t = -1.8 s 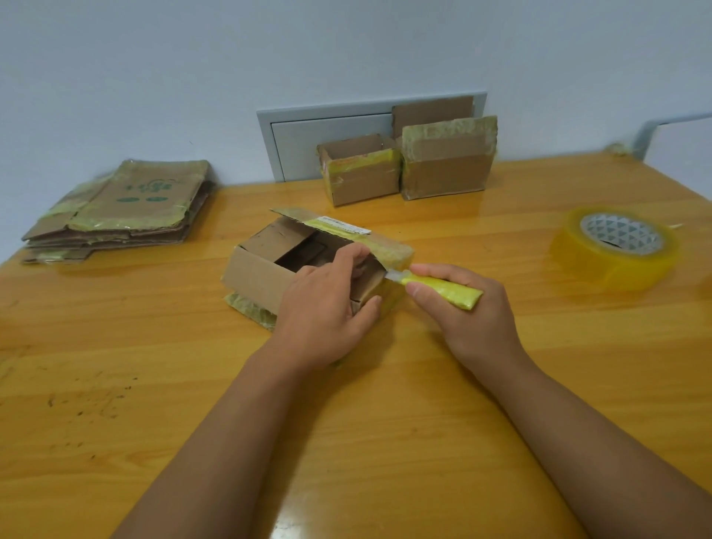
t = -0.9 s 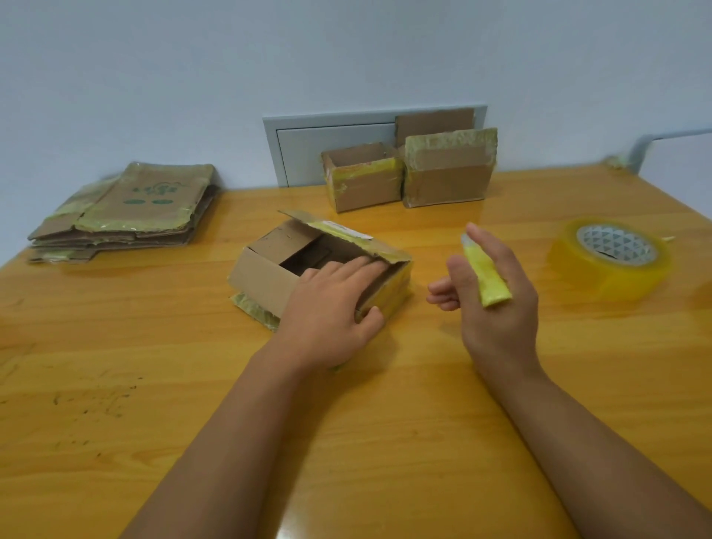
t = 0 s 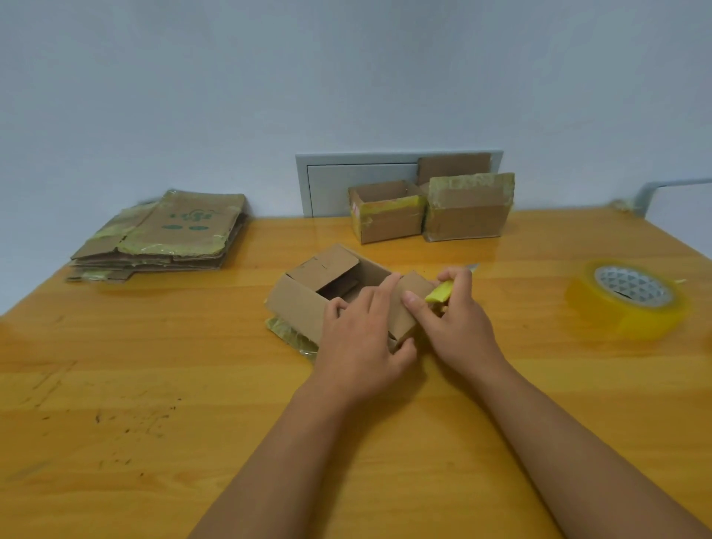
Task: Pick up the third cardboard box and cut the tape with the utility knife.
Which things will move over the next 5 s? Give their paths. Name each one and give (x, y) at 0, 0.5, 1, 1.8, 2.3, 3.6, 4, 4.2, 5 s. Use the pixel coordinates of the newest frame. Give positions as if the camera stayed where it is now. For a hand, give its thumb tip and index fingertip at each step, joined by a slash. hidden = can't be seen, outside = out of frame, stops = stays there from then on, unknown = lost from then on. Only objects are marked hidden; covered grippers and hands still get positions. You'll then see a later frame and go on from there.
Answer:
cardboard box with small white label: (350, 300) (345, 298) (357, 300) (354, 297) (359, 300) (289, 345) (243, 352) (233, 356) (321, 336)
yellow utility knife: (448, 287) (434, 272) (469, 277) (462, 280) (511, 260) (485, 358) stops
left hand: (415, 336)/(397, 270) (433, 332)/(407, 251) (320, 286)/(260, 250) (286, 274)/(274, 264) (441, 270)/(397, 251) (316, 364)/(298, 302) (261, 370)/(195, 283) (186, 331)/(186, 308) (250, 404)/(254, 310)
right hand: (405, 293)/(436, 281) (401, 265)/(438, 264) (439, 300)/(462, 271) (427, 306)/(442, 282) (475, 285)/(471, 262) (351, 349)/(333, 350) (289, 345)/(267, 315) (264, 349)/(261, 321) (332, 320)/(330, 264)

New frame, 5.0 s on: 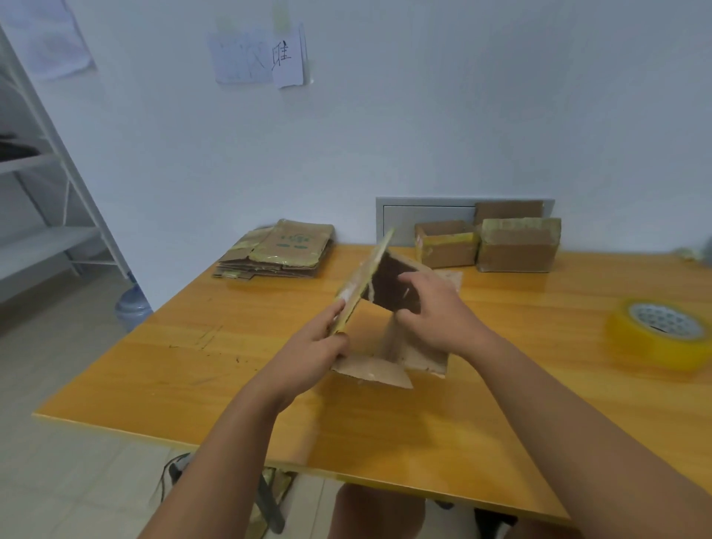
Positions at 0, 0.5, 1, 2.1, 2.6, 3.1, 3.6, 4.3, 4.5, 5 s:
cardboard box with small white label: (389, 317) (404, 327) (367, 329) (361, 346) stops
left hand: (347, 342)/(350, 294) (350, 335)/(361, 304) (298, 365)/(314, 328) (343, 336)/(347, 322) (344, 336)/(344, 317) (349, 336)/(342, 317) (359, 341)/(337, 319) (369, 348)/(330, 323) (372, 357)/(330, 324) (348, 356)/(301, 336)
right hand: (397, 310)/(398, 274) (455, 276)/(456, 271) (455, 327)/(427, 294) (376, 348)/(370, 329) (355, 340)/(357, 319) (370, 348)/(380, 320) (387, 337)/(418, 310) (403, 334)/(429, 316) (396, 337)/(427, 318) (399, 340)/(432, 325)

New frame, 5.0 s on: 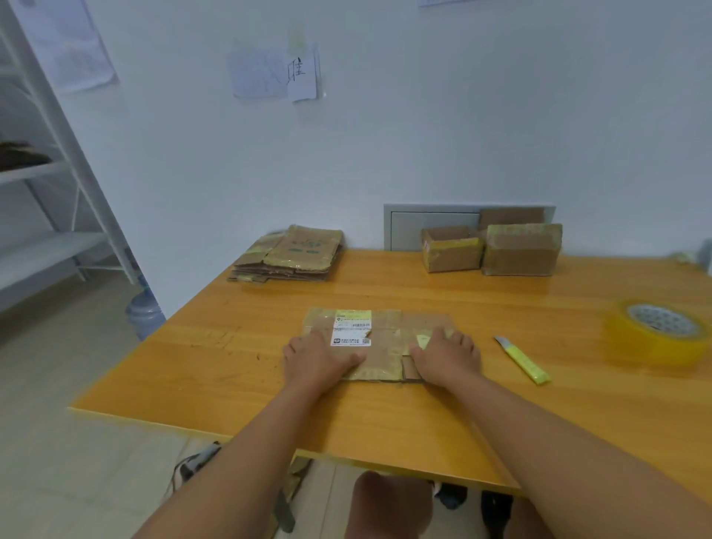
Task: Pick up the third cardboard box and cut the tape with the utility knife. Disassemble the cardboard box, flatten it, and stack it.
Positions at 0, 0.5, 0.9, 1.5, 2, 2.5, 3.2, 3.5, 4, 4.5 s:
cardboard box with small white label: (378, 345) (344, 318) (320, 310) (293, 235) (294, 255) (292, 257) (289, 250) stops
left hand: (364, 353)/(318, 336) (325, 330)/(276, 302) (302, 321)/(257, 291) (269, 239)/(251, 224) (280, 258)/(264, 250) (298, 260)/(286, 251) (297, 255)/(278, 246) (306, 250)/(295, 240) (362, 247)/(349, 227) (437, 262)/(428, 246)
right hand: (412, 338)/(443, 325) (400, 313)/(425, 285) (373, 305)/(374, 290) (311, 245)/(340, 218) (308, 260)/(324, 244) (304, 261)/(312, 251) (305, 252)/(313, 235) (328, 260)/(334, 244) (375, 255)/(379, 229) (463, 274)/(465, 248)

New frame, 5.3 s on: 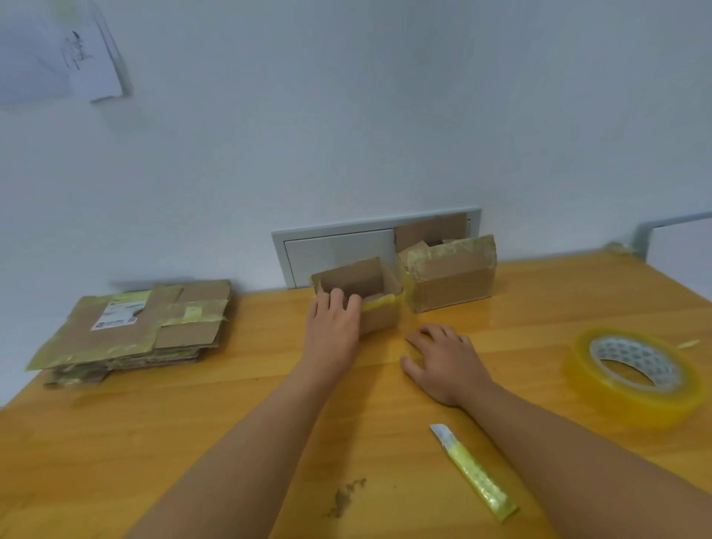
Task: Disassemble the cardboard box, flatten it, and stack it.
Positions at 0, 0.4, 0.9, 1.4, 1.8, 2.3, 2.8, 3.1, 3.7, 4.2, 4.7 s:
yellow utility knife: (474, 471) (474, 471) (474, 471) (474, 471) (474, 471) (474, 471) (474, 471) (474, 471) (474, 471) (474, 471) (451, 455)
small yellow-taped box with barcode label: (358, 298) (291, 360) (305, 415) (331, 385) (339, 388) (339, 394) (327, 413) (329, 415) (336, 416) (344, 432) (351, 430)
left hand: (346, 317)/(354, 306) (258, 421)/(258, 406) (281, 468)/(239, 421) (309, 406)/(240, 366) (323, 454)/(274, 374) (324, 450)/(280, 385) (296, 426)/(264, 375) (286, 424)/(270, 379) (301, 421)/(285, 395) (324, 432)/(315, 406) (335, 439)/(327, 414)
right hand: (403, 356)/(404, 337) (354, 395)/(353, 338) (323, 456)/(346, 389) (336, 448)/(384, 360) (338, 453)/(376, 372) (338, 454)/(389, 363) (339, 450)/(376, 365) (335, 459)/(370, 383) (338, 451)/(372, 387) (336, 445)/(369, 422) (435, 452)/(460, 434)

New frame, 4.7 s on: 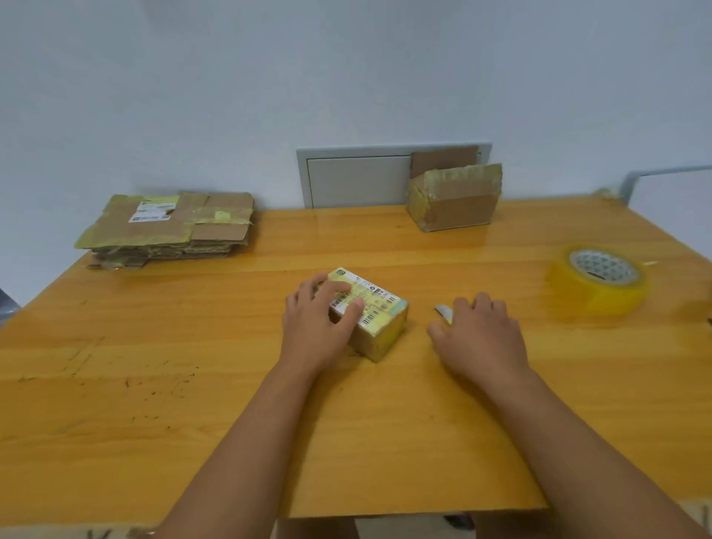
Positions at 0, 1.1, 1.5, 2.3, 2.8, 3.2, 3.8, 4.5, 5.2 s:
yellow utility knife: (451, 318) (396, 267) (392, 276) (385, 283) (385, 284) (388, 288) (387, 284) (393, 290) (400, 293)
small yellow-taped box with barcode label: (365, 312) (392, 334) (391, 335) (393, 336) (395, 338) (394, 337) (384, 326) (383, 321) (376, 309)
left hand: (359, 302)/(352, 287) (392, 348)/(367, 285) (392, 328)/(366, 296) (394, 329)/(367, 297) (395, 329)/(366, 298) (394, 329)/(364, 288) (383, 312)/(373, 283) (400, 366)/(369, 279) (392, 339)/(367, 283)
right hand: (437, 317)/(456, 311) (390, 278)/(385, 265) (388, 284)/(386, 273) (375, 289)/(371, 288) (378, 289)/(375, 294) (381, 296)/(376, 294) (380, 293)/(375, 295) (385, 298)/(382, 301) (390, 300)/(387, 304)

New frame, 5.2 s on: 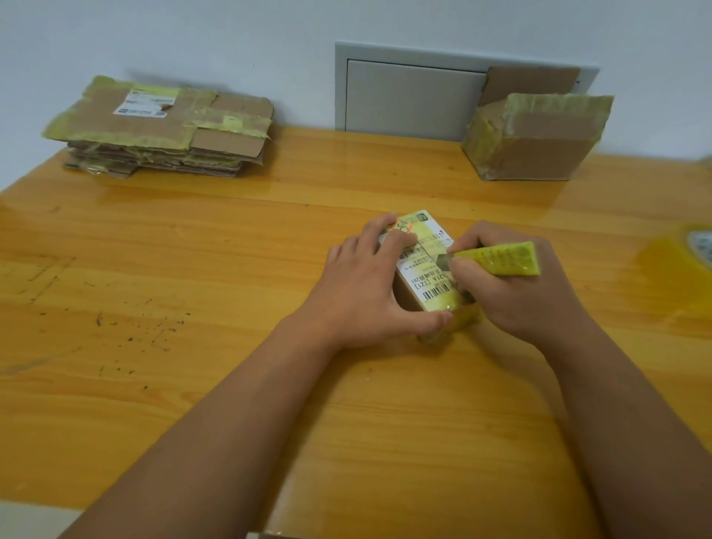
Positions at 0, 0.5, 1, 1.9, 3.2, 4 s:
yellow utility knife: (491, 260) (488, 265) (495, 265) (483, 238) (504, 239) (554, 230)
small yellow-taped box with barcode label: (429, 272) (406, 256) (397, 247) (460, 301) (439, 275) (433, 252)
left hand: (451, 318)/(418, 235) (428, 292)/(392, 220) (416, 281)/(391, 218) (470, 364)/(436, 255) (427, 315)/(432, 248) (445, 308)/(429, 244)
right hand: (455, 265)/(453, 270) (451, 263)/(447, 269) (462, 276)/(456, 281) (452, 238)/(448, 239) (469, 227)/(466, 226) (517, 206)/(521, 202)

